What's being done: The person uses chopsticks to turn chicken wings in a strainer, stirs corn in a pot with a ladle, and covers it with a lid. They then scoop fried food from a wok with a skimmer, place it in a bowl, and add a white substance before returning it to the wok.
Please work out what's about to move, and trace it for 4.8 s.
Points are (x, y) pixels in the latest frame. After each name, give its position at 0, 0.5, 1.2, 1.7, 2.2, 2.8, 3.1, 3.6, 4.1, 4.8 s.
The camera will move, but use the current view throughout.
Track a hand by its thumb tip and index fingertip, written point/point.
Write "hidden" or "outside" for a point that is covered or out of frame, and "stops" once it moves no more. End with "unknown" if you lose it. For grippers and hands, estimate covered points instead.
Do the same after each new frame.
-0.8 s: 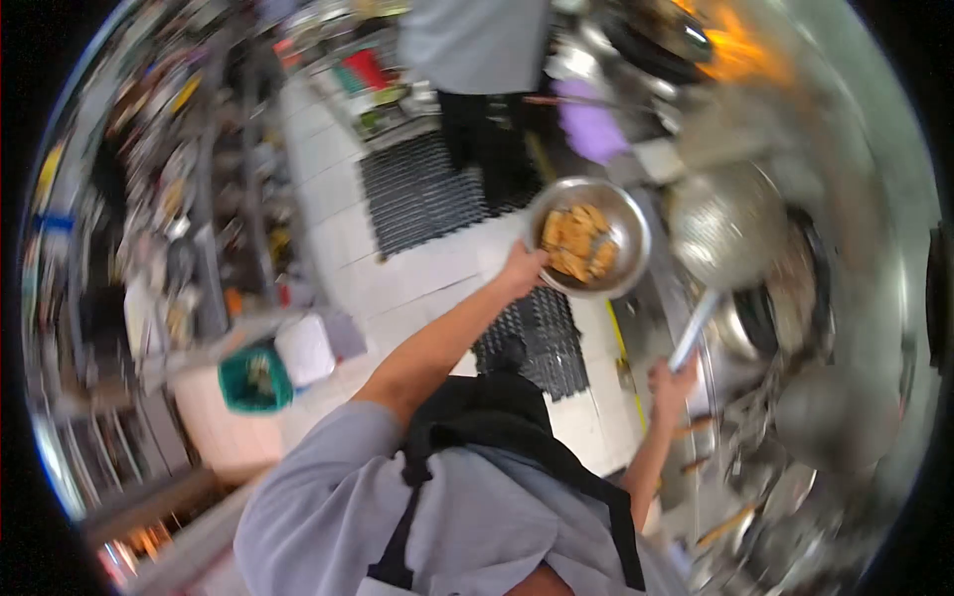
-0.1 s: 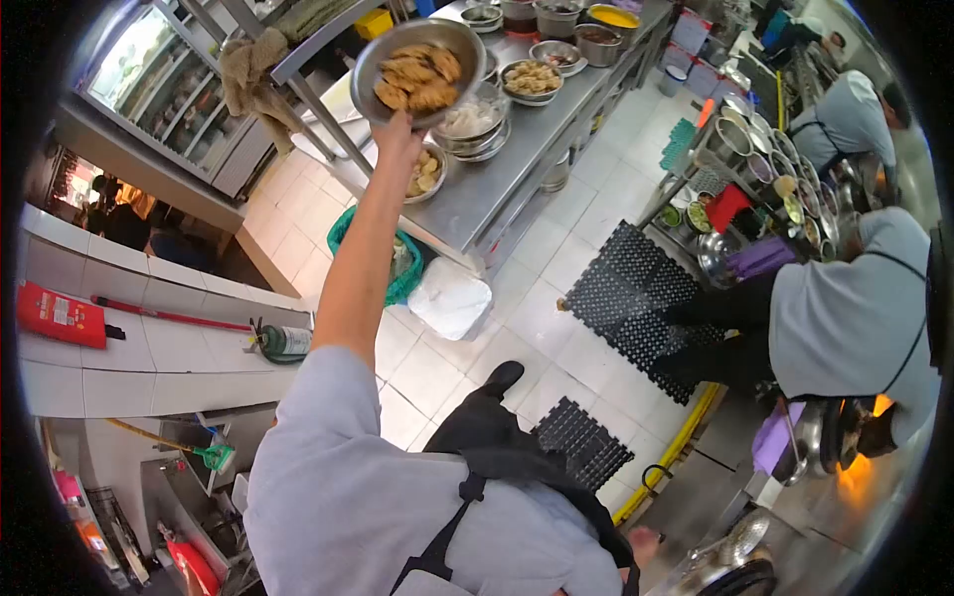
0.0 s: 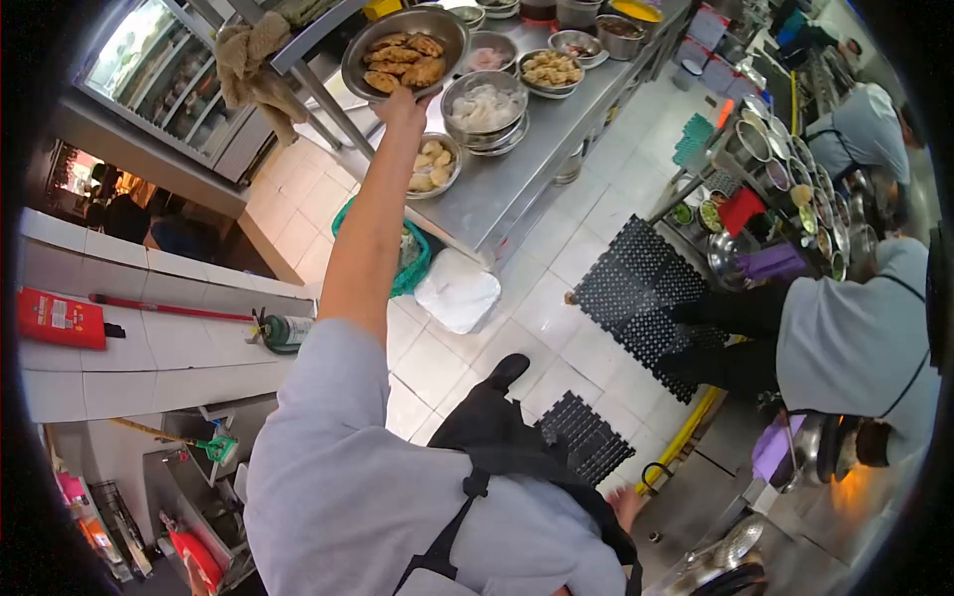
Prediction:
steel bowl of fried chicken wings: (404, 57) (391, 95) hidden hidden hidden hidden hidden hidden hidden hidden
small steel bowl for battered pieces: (429, 165) (429, 165) (585, 337) (669, 535) (713, 574) (734, 582) (737, 584) stops
left hand: (407, 86)/(385, 83) (405, 117)/(396, 112) (576, 359)/(585, 347) (671, 561)/(686, 546) (720, 590)/(724, 583) (742, 592)/(743, 587) (743, 594)/(744, 590) outside/(754, 592) outside/(755, 592) (751, 590)/(755, 586)
right hand: (631, 487)/(625, 488) (468, 221)/(475, 217) (631, 424)/(632, 413) outside outside outside outside outside outside outside

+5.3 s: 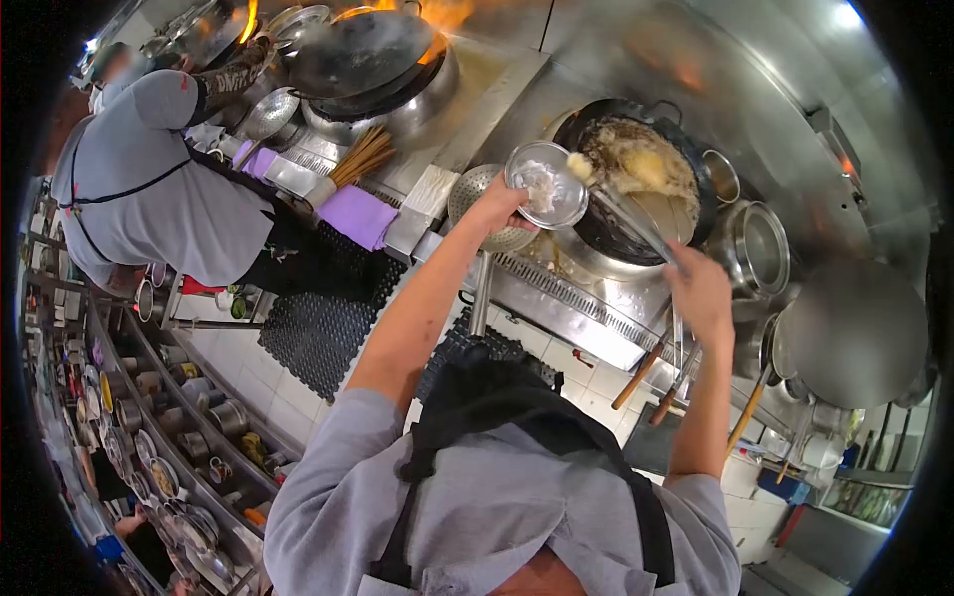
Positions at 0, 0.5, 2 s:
small steel bowl for battered pieces: (546, 185) (555, 201) (549, 298)
metal tongs: (632, 219) (595, 227) (725, 353)
left hand: (531, 199)/(534, 175) (532, 213)/(534, 187) (529, 317)/(529, 297)
right hand: (670, 267)/(669, 240) (643, 261)/(641, 234) (736, 378)/(736, 376)

